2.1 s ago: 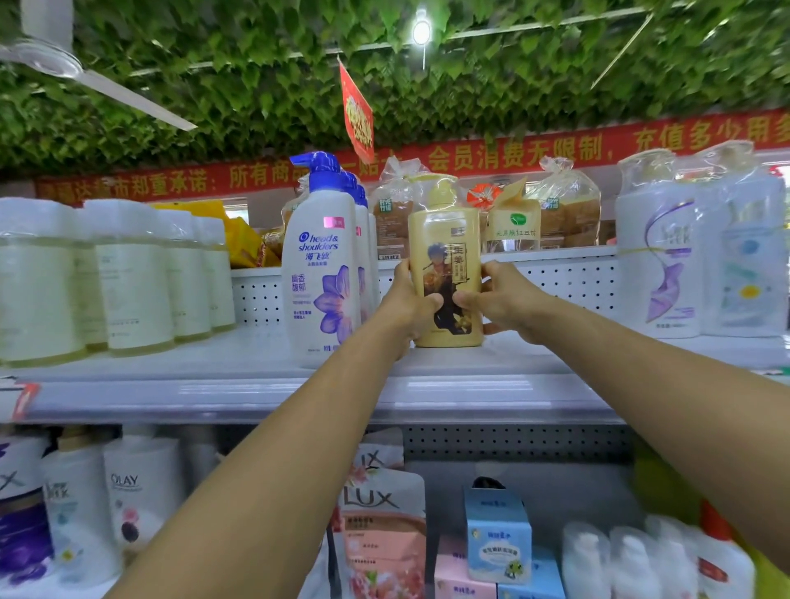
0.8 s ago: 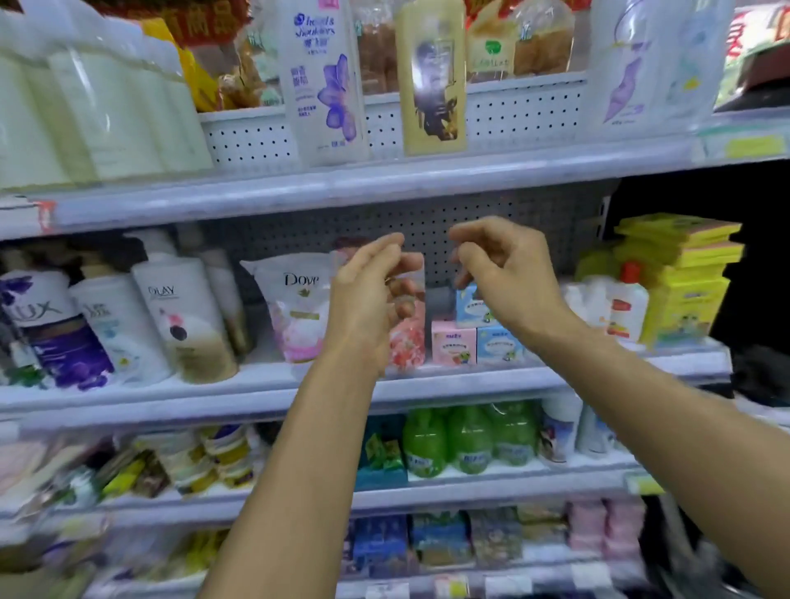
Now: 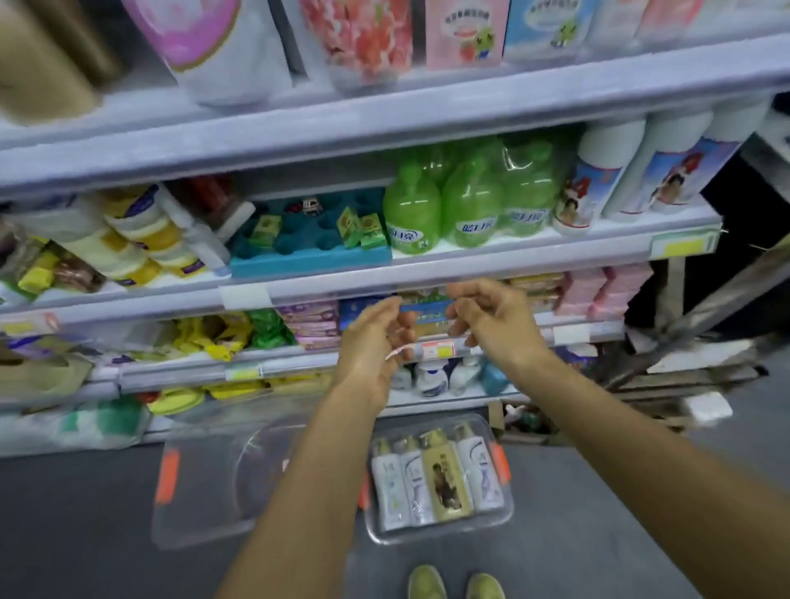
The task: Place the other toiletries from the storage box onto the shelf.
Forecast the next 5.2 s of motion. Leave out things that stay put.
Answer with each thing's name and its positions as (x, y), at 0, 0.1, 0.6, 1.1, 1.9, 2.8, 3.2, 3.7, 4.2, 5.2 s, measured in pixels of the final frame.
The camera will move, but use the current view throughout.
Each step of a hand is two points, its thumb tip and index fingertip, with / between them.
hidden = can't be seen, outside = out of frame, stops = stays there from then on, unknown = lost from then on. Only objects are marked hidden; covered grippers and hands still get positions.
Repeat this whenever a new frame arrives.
yellow pump shampoo bottle: (444, 478) (444, 478) (444, 478) (444, 478) (442, 476) (426, 394) (406, 328) (337, 114) hidden hidden
left hand: (397, 308)/(405, 300) (403, 339)/(410, 335) (418, 442)/(421, 442) (424, 485)/(429, 485) (429, 470)/(430, 473) (410, 384)/(408, 380) (382, 312)/(385, 307) (298, 93)/(299, 90) outside unknown
right hand: (463, 306)/(450, 299) (459, 338)/(446, 332) (459, 427)/(450, 428) (453, 482)/(461, 476) (445, 480)/(446, 480) (433, 391)/(431, 387) (421, 322)/(416, 325) (383, 110)/(375, 119) unknown

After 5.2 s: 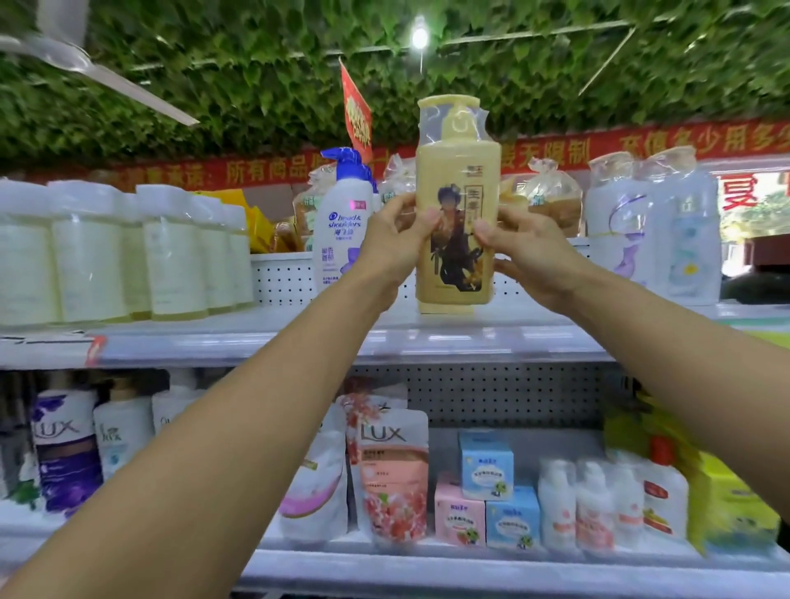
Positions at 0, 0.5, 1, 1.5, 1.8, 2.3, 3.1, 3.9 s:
yellow pump shampoo bottle: (456, 212) (451, 244) (451, 245) (442, 244) (436, 245) (435, 243) (427, 246) hidden
left hand: (434, 210)/(430, 198) (433, 236)/(428, 228) (421, 227)/(450, 247) (408, 233)/(445, 248) (404, 234)/(434, 248) (419, 213)/(426, 234) (383, 366)/(400, 362) outside
right hand: (474, 226)/(465, 211) (467, 250)/(460, 247) (489, 217)/(449, 233) (481, 222)/(442, 242) (476, 222)/(435, 242) (474, 222)/(437, 247) (462, 351)/(440, 332) outside

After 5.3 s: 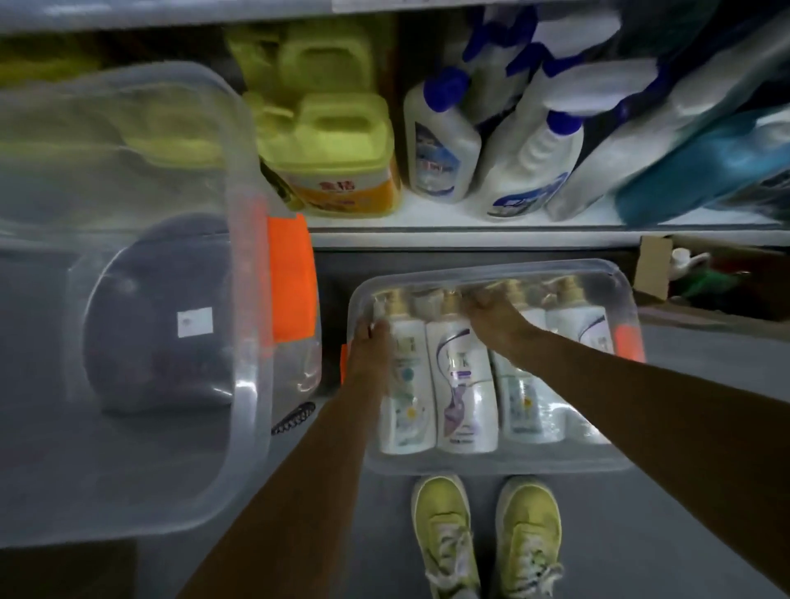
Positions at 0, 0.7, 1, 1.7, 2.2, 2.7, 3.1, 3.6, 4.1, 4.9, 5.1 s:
wrapped twin pack of white pump bottles: (434, 378) (448, 400) (520, 446) hidden hidden hidden hidden hidden hidden hidden hidden
left hand: (387, 314)/(384, 321) (418, 353)/(409, 353) (457, 353)/(452, 360) unknown
right hand: (464, 301)/(456, 309) (471, 305)/(464, 319) (549, 287)/(530, 303) unknown

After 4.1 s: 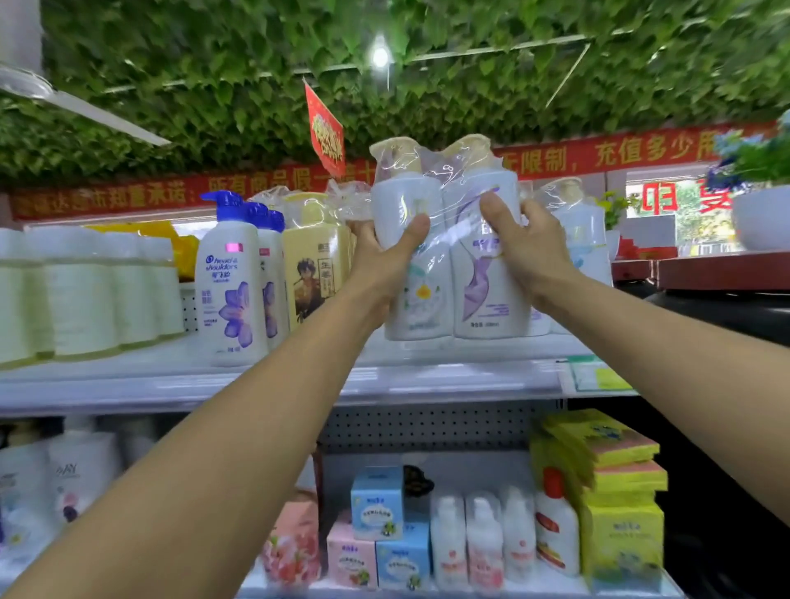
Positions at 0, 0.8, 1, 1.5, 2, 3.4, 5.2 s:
wrapped twin pack of white pump bottles: (449, 247) (441, 271) (436, 271) (433, 272) (435, 271) (427, 304) (427, 304)
left hand: (427, 216)/(399, 223) (447, 306)/(380, 260) (434, 301)/(370, 267) (426, 298)/(366, 272) (428, 298)/(370, 271) (412, 579)/(420, 578) outside
right hand: (484, 193)/(489, 215) (477, 299)/(501, 283) (473, 305)/(495, 295) (495, 313)/(486, 299) (491, 319)/(494, 308) (463, 572)/(446, 563) outside

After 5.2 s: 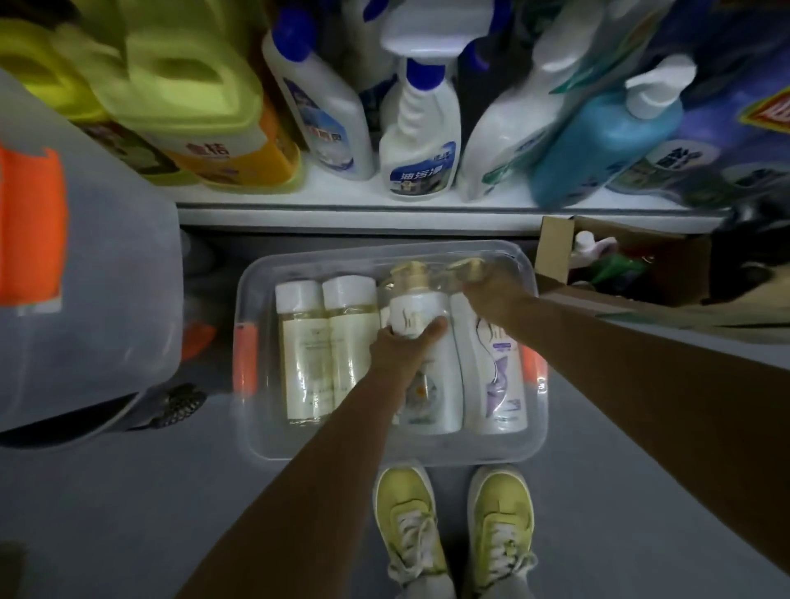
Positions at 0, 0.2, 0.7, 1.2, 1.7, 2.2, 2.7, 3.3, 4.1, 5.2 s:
wrapped twin pack of white pump bottles: (457, 354) (451, 364) (465, 378) (546, 457) hidden hidden hidden hidden hidden hidden
left hand: (447, 315)/(412, 332) (451, 335)/(412, 350) (468, 349)/(431, 348) (446, 226)/(425, 320) unknown
right hand: (463, 257)/(438, 268) (461, 268)/(465, 282) (479, 254)/(480, 267) (550, 46)/(546, 138) unknown

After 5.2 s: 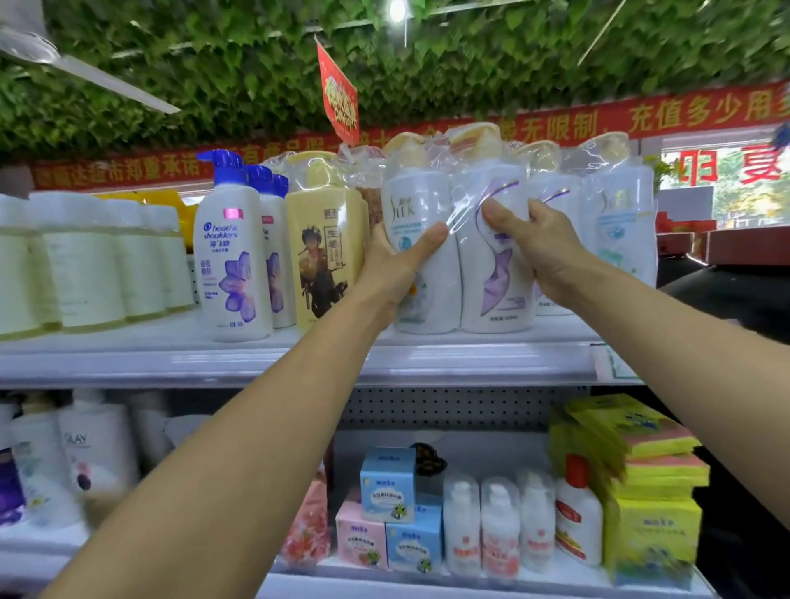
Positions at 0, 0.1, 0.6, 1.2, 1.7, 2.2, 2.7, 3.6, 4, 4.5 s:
left hand: (445, 227)/(414, 224) (455, 235)/(410, 229) (463, 260)/(405, 237) (462, 263)/(383, 224) (399, 333)/(391, 309) (333, 577)/(340, 572) outside outside outside outside
right hand: (482, 200)/(489, 213) (478, 217)/(490, 219) (467, 255)/(511, 234) (469, 255)/(515, 239) (491, 314)/(490, 283) (398, 565)/(378, 556) outside outside outside outside

